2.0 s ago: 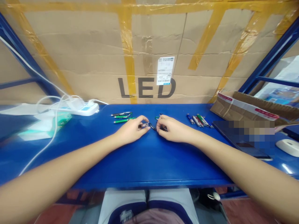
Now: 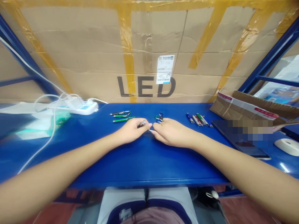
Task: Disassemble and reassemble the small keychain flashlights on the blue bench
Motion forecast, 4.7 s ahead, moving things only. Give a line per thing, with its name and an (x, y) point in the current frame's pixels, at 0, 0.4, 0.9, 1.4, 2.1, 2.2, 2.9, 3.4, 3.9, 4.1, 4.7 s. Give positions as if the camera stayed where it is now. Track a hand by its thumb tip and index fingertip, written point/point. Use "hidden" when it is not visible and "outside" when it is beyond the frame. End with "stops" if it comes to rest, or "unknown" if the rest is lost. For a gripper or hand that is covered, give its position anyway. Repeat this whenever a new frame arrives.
black keychain flashlight: (142, 124) (146, 124) (150, 127) (148, 130) (150, 133) (150, 133) (146, 127) (137, 121) (130, 121) (127, 122) (119, 122)
black carabiner clip: (152, 128) (154, 120) (153, 121) (153, 121) (153, 118) (153, 118) (155, 117) (145, 120) (134, 122) (132, 121) (131, 120)
blue keychain flashlight: (190, 118) (190, 118) (190, 118) (190, 118) (190, 118) (190, 118) (190, 118) (189, 117) (189, 116) (184, 117) (149, 128)
blue carabiner clip: hidden hidden hidden hidden hidden hidden hidden hidden (175, 131) (175, 131) (168, 127)
left hand: (153, 125)/(148, 131) (153, 127)/(152, 127) (157, 130)/(149, 133) (155, 129)/(145, 134) (156, 122)/(154, 129) (156, 122)/(153, 128) (152, 117)/(154, 124) (146, 120)/(144, 124) (129, 121)/(129, 122) (126, 119)/(127, 119) (154, 131)/(156, 130)
right hand: (152, 133)/(158, 134) (155, 124)/(160, 127) (153, 124)/(159, 129) (153, 123)/(158, 127) (154, 121)/(156, 126) (154, 121)/(156, 126) (156, 120)/(158, 125) (164, 115)/(163, 117) (188, 120)/(191, 121) (187, 121)/(191, 122) (156, 129)/(156, 129)

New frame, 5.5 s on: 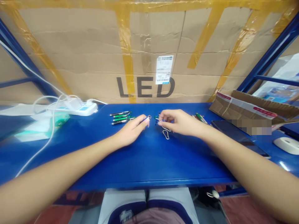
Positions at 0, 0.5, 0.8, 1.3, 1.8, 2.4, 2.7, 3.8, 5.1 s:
blue carabiner clip: (159, 123) (152, 130) (152, 126) (151, 124) (152, 126) (154, 124) (155, 124) (133, 120) hidden
green keychain flashlight: (200, 117) (200, 117) (200, 117) (200, 117) (200, 117) (200, 117) (200, 117) hidden (173, 111)
silver keychain flashlight: (195, 120) (195, 120) (195, 120) (195, 120) (195, 120) (195, 120) (195, 120) hidden (175, 122)
left hand: (150, 119)/(148, 127) (153, 126)/(148, 132) (152, 120)/(149, 127) (149, 124)/(148, 130) (150, 125)/(148, 132) (152, 123)/(153, 131) (153, 124)/(151, 131) (135, 123)/(130, 126) (144, 123)/(145, 120)
right hand: (159, 123)/(161, 124) (151, 130)/(155, 131) (149, 132)/(156, 133) (152, 129)/(157, 131) (154, 131)/(158, 131) (156, 124)/(159, 127) (156, 124)/(159, 127) (191, 114)/(195, 114) (174, 114)/(177, 115)

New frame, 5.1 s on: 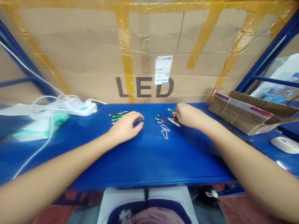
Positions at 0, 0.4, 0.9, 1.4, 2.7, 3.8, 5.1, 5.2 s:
green keychain flashlight: (172, 111) (148, 126) (144, 119) hidden (142, 121) hidden (143, 126) (143, 125)
green carabiner clip: (156, 118) (156, 117) (156, 116) (155, 114) (151, 127) (153, 120) (151, 117) (151, 118)
left hand: (143, 123)/(144, 120) (152, 129)/(154, 126) (147, 120)/(146, 124) unknown
right hand: (173, 114)/(176, 115) (151, 125)/(152, 125) (161, 120)/(160, 122) (158, 115)/(159, 116) (153, 131)/(158, 133) (154, 124)/(159, 125) (157, 119)/(159, 121) (159, 117)/(160, 119)

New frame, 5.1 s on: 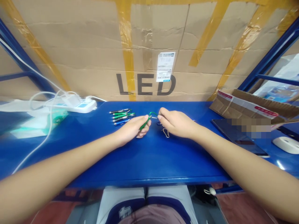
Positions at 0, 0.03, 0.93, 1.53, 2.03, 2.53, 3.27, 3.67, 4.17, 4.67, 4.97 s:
green keychain flashlight: (144, 124) (145, 123) (132, 121) hidden hidden hidden hidden (125, 124) stops
green carabiner clip: (153, 115) (153, 116) (137, 119) hidden hidden hidden hidden hidden (135, 119) stops
silver keychain flashlight: hidden hidden (168, 117) (147, 120) (140, 120) (143, 121) (144, 121) (145, 123) (146, 125) stops
silver carabiner clip: (167, 126) (167, 126) (167, 126) (167, 126) (161, 122) (153, 124) (152, 127) (154, 122) (156, 118) stops
left hand: (150, 114)/(149, 125) (150, 114)/(147, 125) (137, 121)/(136, 119) (148, 119)/(149, 119) (152, 119)/(148, 120) (150, 121)/(148, 127) (153, 121)/(146, 129) unknown
right hand: (159, 117)/(160, 119) (161, 115)/(161, 117) (169, 118)/(173, 120) (160, 122)/(162, 122) (159, 121)/(162, 123) (152, 127)/(155, 129) (154, 133)/(159, 132) (156, 127)/(160, 129) (156, 122)/(161, 125) stops

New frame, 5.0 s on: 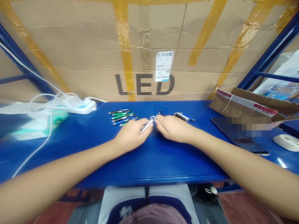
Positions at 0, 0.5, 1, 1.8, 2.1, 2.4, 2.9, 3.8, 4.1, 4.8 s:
silver keychain flashlight: (146, 127) (138, 123) (134, 123) hidden hidden hidden hidden hidden (122, 123) (122, 123)
silver carabiner clip: (153, 119) (148, 121) (142, 122) hidden hidden hidden hidden hidden hidden (138, 120)
red keychain flashlight: hidden hidden hidden (159, 123) (152, 125) (149, 125) (141, 116) (142, 123) stops
red carabiner clip: hidden hidden (165, 118) hidden hidden hidden (164, 118) (151, 127) (152, 126) (153, 118)
left hand: (152, 125)/(148, 132) (141, 124)/(140, 126) (132, 124)/(132, 123) (153, 127)/(154, 120) (154, 131)/(155, 126) (151, 130)/(152, 127) (143, 120)/(145, 122) (152, 122)/(145, 131) (155, 123)/(145, 131) (154, 121)/(148, 133)
right hand: (155, 122)/(158, 126) (164, 117)/(165, 117) (177, 122)/(178, 120) (155, 126)/(154, 123) (153, 127)/(153, 118) (160, 115)/(163, 118) (168, 120)/(167, 122) (152, 132)/(155, 133) (153, 131)/(156, 131) (155, 122)/(160, 124)

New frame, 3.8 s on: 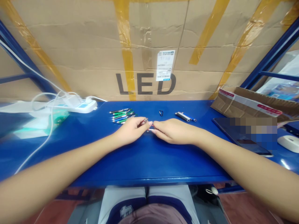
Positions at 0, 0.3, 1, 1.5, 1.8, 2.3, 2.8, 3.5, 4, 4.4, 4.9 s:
red carabiner clip: (151, 127) (152, 126) (154, 117) (153, 120) (147, 125) (141, 122) (141, 120) hidden hidden hidden hidden
black keychain flashlight: (183, 117) (183, 117) (180, 116) (179, 115) (178, 115) (179, 115) (179, 115) (149, 118) (148, 118) (145, 119) (145, 118)
left hand: (152, 122)/(145, 131) (155, 123)/(145, 131) (155, 121)/(149, 132) (152, 120)/(151, 125) (144, 124)/(139, 128) (135, 121)/(138, 123) (140, 122)/(143, 120) (155, 124)/(153, 122) (153, 123)/(153, 120) (150, 120)/(152, 116) (151, 121)/(148, 117)
right hand: (153, 132)/(156, 133) (153, 131)/(157, 131) (155, 121)/(160, 123) (162, 113)/(163, 115) (176, 117)/(178, 115) (181, 120)/(181, 118) (179, 118)/(181, 115) (152, 123)/(154, 124) (165, 117)/(161, 114) (166, 119)/(167, 120) (166, 119)/(167, 120)

